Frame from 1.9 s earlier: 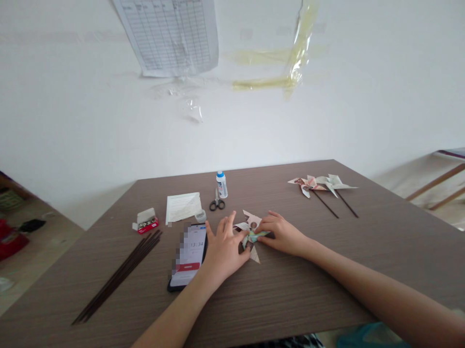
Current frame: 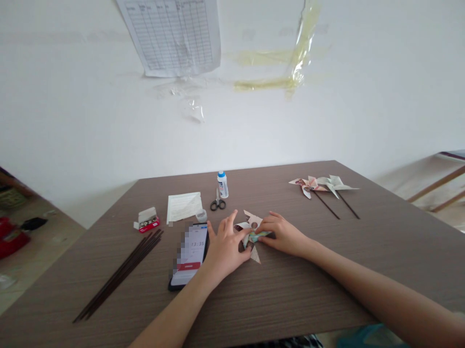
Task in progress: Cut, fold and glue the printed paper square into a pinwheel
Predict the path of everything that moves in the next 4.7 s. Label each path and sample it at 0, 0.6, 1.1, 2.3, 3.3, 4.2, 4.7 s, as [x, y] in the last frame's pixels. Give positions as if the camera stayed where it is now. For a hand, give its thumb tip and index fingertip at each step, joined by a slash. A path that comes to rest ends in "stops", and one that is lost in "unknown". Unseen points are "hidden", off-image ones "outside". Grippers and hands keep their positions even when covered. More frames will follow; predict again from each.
left hand: [247, 247]/[251, 233] [247, 247]/[250, 237] [247, 248]/[251, 237] [246, 247]/[248, 236] [246, 248]/[249, 238] [246, 247]/[250, 239] [236, 240]/[242, 229]

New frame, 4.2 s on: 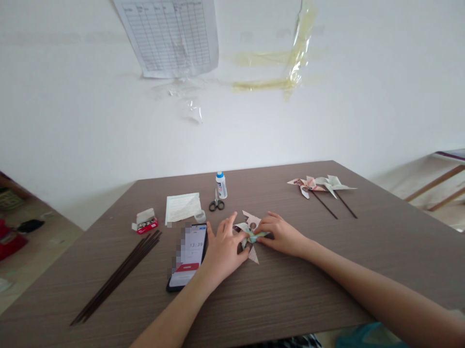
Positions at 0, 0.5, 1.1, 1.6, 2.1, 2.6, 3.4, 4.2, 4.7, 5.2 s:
left hand: [244, 248]/[248, 239] [234, 241]/[240, 230] [229, 235]/[237, 226] [242, 242]/[245, 232] [242, 242]/[245, 232] [242, 242]/[248, 231] [238, 243]/[243, 227] [235, 241]/[235, 228] [232, 241]/[231, 227] [229, 243]/[229, 228]
right hand: [257, 239]/[252, 237] [258, 230]/[255, 233] [265, 232]/[261, 237] [260, 237]/[255, 241] [259, 237]/[255, 241] [260, 236]/[255, 241] [260, 236]/[255, 241] [262, 232]/[254, 234] [250, 193]/[244, 185] [220, 189]/[218, 176]

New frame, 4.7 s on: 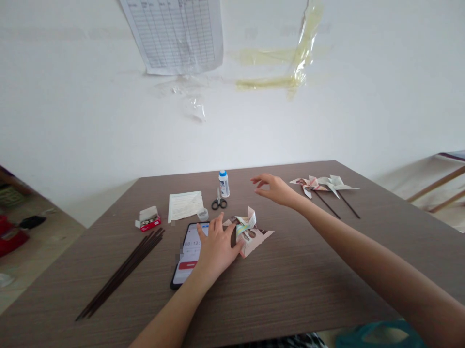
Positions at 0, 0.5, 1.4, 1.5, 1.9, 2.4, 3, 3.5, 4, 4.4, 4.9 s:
glue bottle with a blue top: [224, 184] [224, 184] [238, 176] [244, 177] [257, 195] [257, 203] [264, 197] [256, 210] [253, 215] [264, 200] [255, 215]
left hand: [237, 239]/[235, 226] [234, 241]/[233, 227] [235, 242]/[234, 227] [235, 242]/[235, 227] [239, 243]/[239, 229] [242, 250]/[241, 228] [243, 244]/[241, 229] stops
right hand: [255, 191]/[248, 183] [224, 187]/[222, 175] [232, 178]/[235, 173] [237, 178]/[243, 166] [253, 191]/[256, 184] [257, 203]/[253, 199] [254, 202]/[257, 207] [248, 218]/[258, 219] [249, 225]/[256, 224] [256, 204]/[258, 207] [249, 223]/[256, 224]

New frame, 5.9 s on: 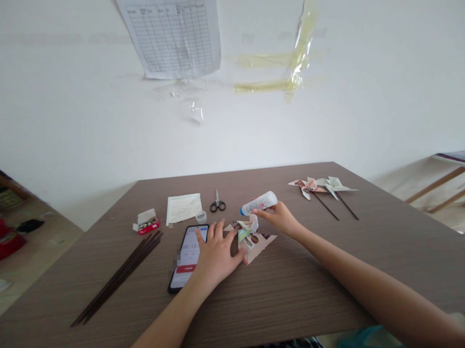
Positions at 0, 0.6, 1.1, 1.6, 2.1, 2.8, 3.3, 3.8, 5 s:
patterned paper pinwheel without a stick: [248, 237] [248, 237] [248, 237] [241, 235] [239, 235] [239, 236] [239, 234] [246, 231] [248, 230]
glue bottle with a blue top: [259, 204] [262, 203] [262, 197] [252, 196] [231, 186] [221, 187] stops
left hand: [241, 249]/[237, 232] [240, 248]/[237, 233] [236, 244]/[235, 232] [231, 245]/[230, 231] [228, 245]/[228, 230] [227, 246]/[228, 230] [228, 244]/[227, 230] [238, 241]/[235, 227] [242, 241]/[238, 226]
right hand: [250, 211]/[250, 208] [255, 210]/[250, 194] [264, 206]/[255, 193] [254, 202]/[246, 197] [234, 191]/[224, 189] [227, 192]/[216, 189] [230, 191]/[218, 184] [263, 204]/[253, 200] [258, 240]/[259, 233]

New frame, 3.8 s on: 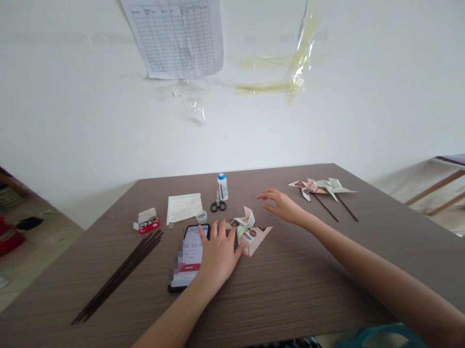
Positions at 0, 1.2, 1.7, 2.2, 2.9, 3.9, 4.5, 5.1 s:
left hand: [239, 241]/[235, 227] [243, 241]/[238, 226] [243, 241]/[240, 226] [243, 241]/[240, 226] [242, 242]/[240, 224] [243, 242]/[242, 223] [247, 243]/[245, 225] [248, 244]/[248, 225]
right hand: [263, 205]/[254, 200] [258, 240]/[259, 233] [257, 240]/[257, 234] [260, 234]/[255, 235] [258, 233]/[255, 237] [257, 230]/[256, 235] [259, 226]/[252, 224] [257, 227]/[250, 229]

